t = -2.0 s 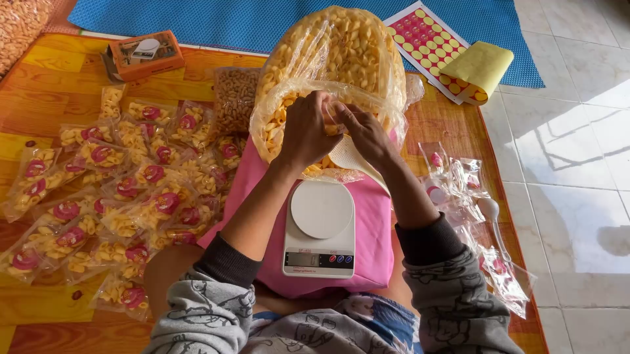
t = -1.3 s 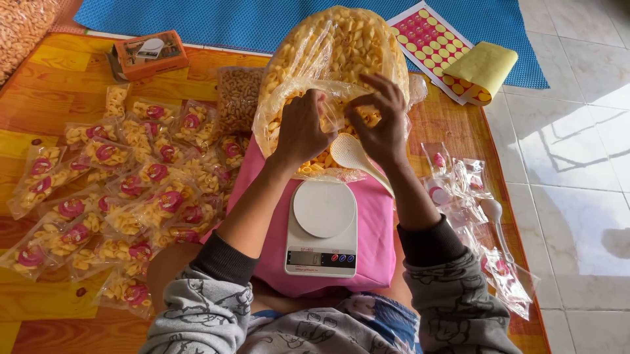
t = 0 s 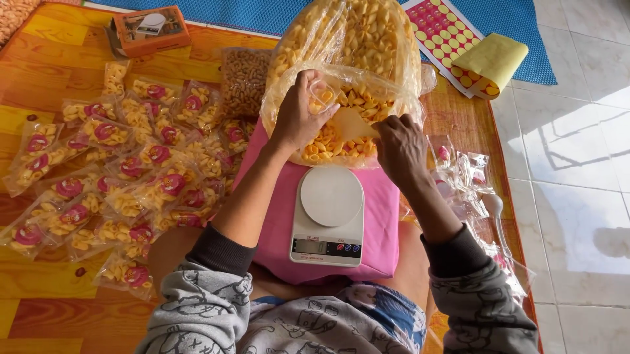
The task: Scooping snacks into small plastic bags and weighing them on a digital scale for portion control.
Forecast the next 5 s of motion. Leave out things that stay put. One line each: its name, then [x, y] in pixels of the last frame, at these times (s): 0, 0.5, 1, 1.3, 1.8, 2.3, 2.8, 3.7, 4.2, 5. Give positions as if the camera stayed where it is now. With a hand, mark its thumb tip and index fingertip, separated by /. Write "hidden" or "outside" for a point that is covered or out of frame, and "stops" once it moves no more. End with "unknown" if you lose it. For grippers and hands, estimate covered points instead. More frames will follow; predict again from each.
white plastic rice spoon: [362, 128] [379, 123] [392, 97] [386, 87] [377, 78] [366, 119] [364, 125] [361, 139] stops
small clear zip pouch with pink sticker: [321, 98] [325, 101] [335, 100] [335, 102] [333, 103] [333, 103] [343, 109] [342, 105] [338, 136] [313, 210]
left hand: [339, 107]/[321, 77] [337, 112]/[324, 84] [342, 119]/[332, 77] [343, 120]/[333, 77] [339, 114]/[329, 80] [346, 116]/[328, 80] [347, 115]/[337, 80] [358, 120]/[343, 76] [358, 148]/[355, 112] [333, 230]/[338, 186]
right hand: [379, 138]/[376, 130] [391, 140]/[397, 127] [413, 112]/[416, 95] [411, 93]/[409, 83] [406, 75]/[402, 78] [379, 125]/[382, 110] [342, 124]/[349, 122] [364, 117]/[354, 92] [350, 140]/[355, 111] [329, 217]/[330, 204]

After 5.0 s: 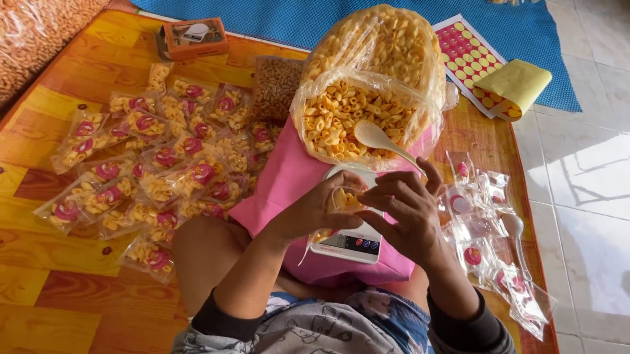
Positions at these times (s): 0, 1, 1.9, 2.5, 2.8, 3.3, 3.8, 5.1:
small clear zip pouch with pink sticker: [339, 206] [345, 220] [346, 221] [316, 156] [313, 140] [338, 118] [346, 118] [347, 112]
left hand: [357, 227]/[363, 188] [369, 245]/[378, 207] [368, 244]/[378, 206] [343, 163]/[330, 130] [340, 127]/[333, 113] [362, 125]/[342, 96] [359, 139]/[348, 101] [357, 126]/[340, 92]
right hand: [354, 213]/[357, 200] [371, 229]/[367, 230] [361, 222]/[372, 225] [405, 166]/[406, 152] [400, 163]/[401, 158] [407, 154]/[404, 147] [396, 159]/[401, 148] [407, 155]/[404, 146]

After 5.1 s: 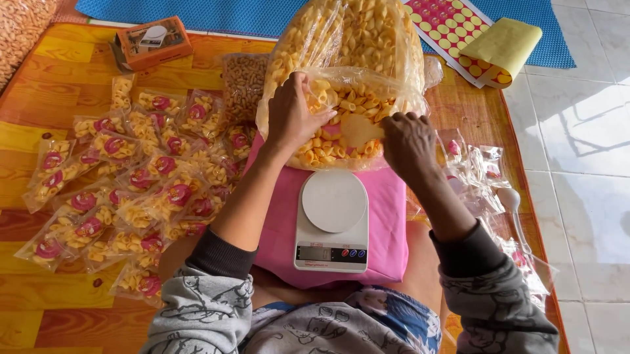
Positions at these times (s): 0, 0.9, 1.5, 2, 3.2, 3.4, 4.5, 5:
white plastic rice spoon: [368, 130] [368, 123] hidden hidden [391, 91] [384, 91] [340, 153] [340, 153]
small clear zip pouch with pink sticker: [319, 100] [330, 102] [343, 142] [335, 165] [326, 110] [330, 109] [306, 126] [291, 149]
left hand: [332, 114]/[308, 80] [348, 119]/[325, 83] [355, 158]/[345, 112] [352, 178]/[345, 132] [340, 117]/[317, 85] [348, 119]/[321, 82] [330, 136]/[298, 98] [320, 161]/[287, 123]
right hand: [390, 138]/[387, 128] [376, 137]/[383, 118] [367, 157]/[349, 137] [363, 166]/[341, 154] [406, 112]/[410, 100] [399, 107]/[402, 98] [354, 300]/[343, 294] [323, 283]/[321, 267]

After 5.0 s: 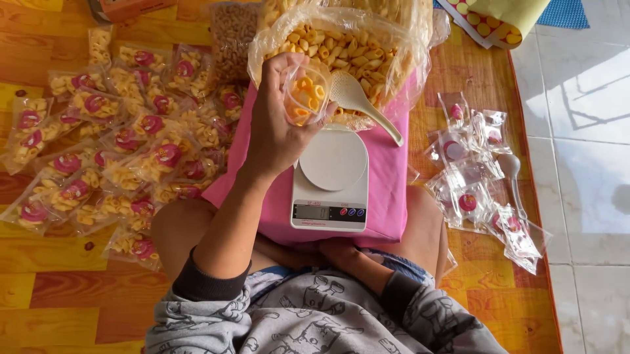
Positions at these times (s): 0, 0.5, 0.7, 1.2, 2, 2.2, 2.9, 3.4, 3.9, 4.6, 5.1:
small clear zip pouch with pink sticker: [306, 93] [302, 106] [308, 125] [338, 165] [357, 175] [356, 183] [358, 187] [359, 187] [345, 182] [347, 189] [344, 153]
left hand: [337, 109]/[304, 62] [329, 125]/[304, 68] [327, 149]/[320, 87] [351, 191]/[366, 139] [349, 171]/[364, 150] [338, 161]/[359, 159] [342, 161]/[363, 161] [350, 163]/[366, 155] [351, 171]/[351, 156] [343, 162]/[347, 167] [337, 122]/[326, 91]
right hand: [319, 242]/[317, 228] [321, 249]/[314, 249] [349, 240]/[342, 241] [359, 192]/[361, 153] [373, 181]/[380, 154] [377, 178]/[380, 167] [374, 194]/[370, 158] [372, 185]/[365, 167] [375, 174]/[382, 135] [377, 172]/[382, 180] [386, 149]/[387, 155]

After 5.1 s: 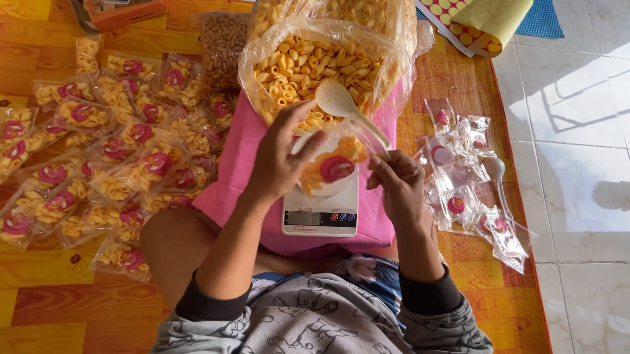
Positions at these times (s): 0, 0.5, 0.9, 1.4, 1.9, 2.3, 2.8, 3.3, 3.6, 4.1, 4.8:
small clear zip pouch with pink sticker: [333, 162] [323, 165] [323, 165] [323, 165] [323, 165] [323, 165] [332, 165] [289, 155] [139, 141] [134, 151] [126, 144]
small clear zip pouch with pink sticker: [456, 205] [456, 205] [456, 205] [456, 205] [456, 205] [456, 205] [456, 205] [456, 205] [434, 199] [436, 203] [357, 181]
left hand: [324, 133]/[314, 103] [245, 178]/[228, 164] [246, 181]/[223, 163] [277, 188]/[249, 164] [281, 193]/[256, 166] [276, 183]/[240, 155] [335, 197]/[330, 135] [307, 180]/[278, 131] [167, 159]/[115, 134] [167, 169]/[116, 152] [359, 267]/[350, 159]
right hand: [373, 158]/[375, 163] [366, 175]/[382, 166] [392, 187]/[399, 181] [361, 210]/[402, 186] [340, 224]/[376, 189] [358, 224]/[398, 191] [439, 202]/[469, 189] [412, 205]/[435, 179] [415, 218]/[446, 201] [438, 225]/[445, 214] [379, 203]/[377, 193]

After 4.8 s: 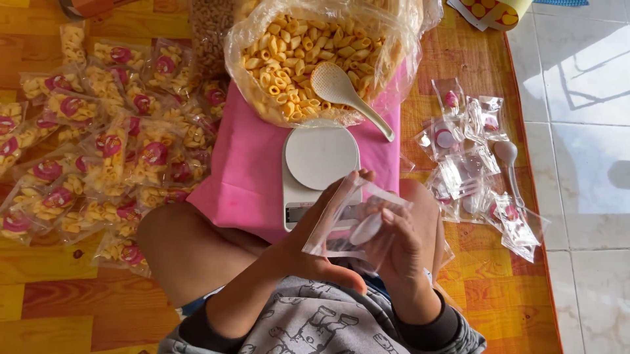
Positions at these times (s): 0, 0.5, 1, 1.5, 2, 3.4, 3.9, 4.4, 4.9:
small clear zip pouch with pink sticker: [360, 226] [275, 233] [215, 245] [243, 274] [249, 259] [267, 253] [269, 266] [276, 261] [281, 247]
left hand: [363, 295]/[355, 174] [287, 226]/[286, 163] [309, 236]/[305, 173] [334, 258]/[336, 206] [311, 216]/[319, 203] [306, 225]/[296, 215] [301, 240]/[302, 236] [305, 238]/[304, 234] [315, 218]/[311, 213]
right hand: [386, 211]/[384, 199] [353, 235]/[351, 218] [345, 221]/[365, 194] [334, 246]/[320, 236] [350, 203]/[352, 205] [331, 228]/[319, 222] [333, 262]/[320, 242] [338, 245]/[322, 236] [345, 224]/[340, 208]

